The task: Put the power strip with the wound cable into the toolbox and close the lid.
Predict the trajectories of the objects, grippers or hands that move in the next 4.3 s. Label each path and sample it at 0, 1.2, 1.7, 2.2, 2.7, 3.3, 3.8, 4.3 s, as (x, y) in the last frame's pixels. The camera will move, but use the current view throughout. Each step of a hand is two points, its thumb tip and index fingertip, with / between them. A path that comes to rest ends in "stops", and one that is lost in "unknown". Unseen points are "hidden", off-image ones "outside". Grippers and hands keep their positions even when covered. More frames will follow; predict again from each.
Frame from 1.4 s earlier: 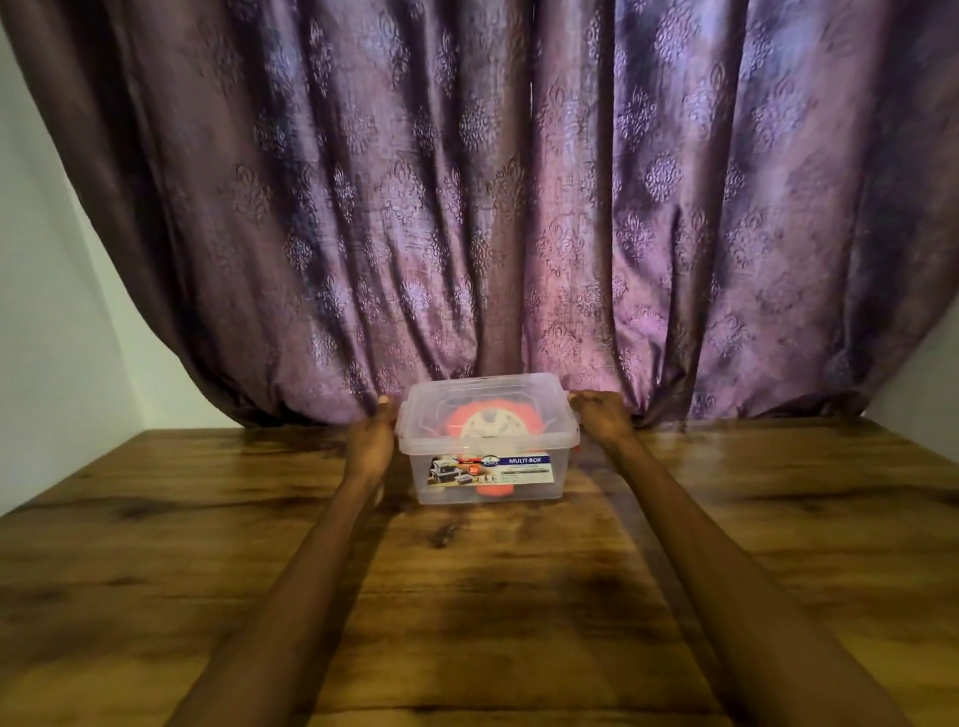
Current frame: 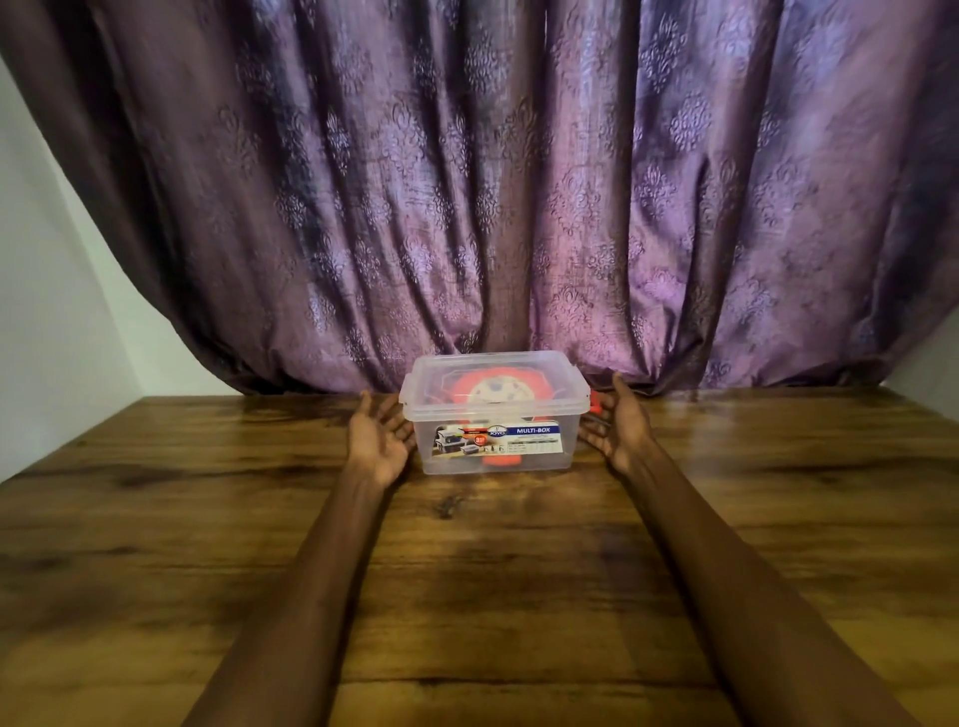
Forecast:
clear plastic toolbox with red latches: (494, 412) (496, 411) (494, 410) (492, 411) (430, 414) (169, 451) (0, 473) outside
left hand: (371, 390)/(400, 399) (409, 385)/(424, 382) (431, 399)/(430, 369) (415, 391)/(412, 370) (410, 431)/(378, 417) (167, 478)/(124, 469) outside outside
right hand: (611, 374)/(575, 395) (575, 382)/(566, 374) (569, 391)/(567, 361) (569, 377)/(569, 371) (496, 404)/(489, 375) (248, 429)/(255, 390) (92, 449)/(104, 402) (59, 453)/(73, 405)

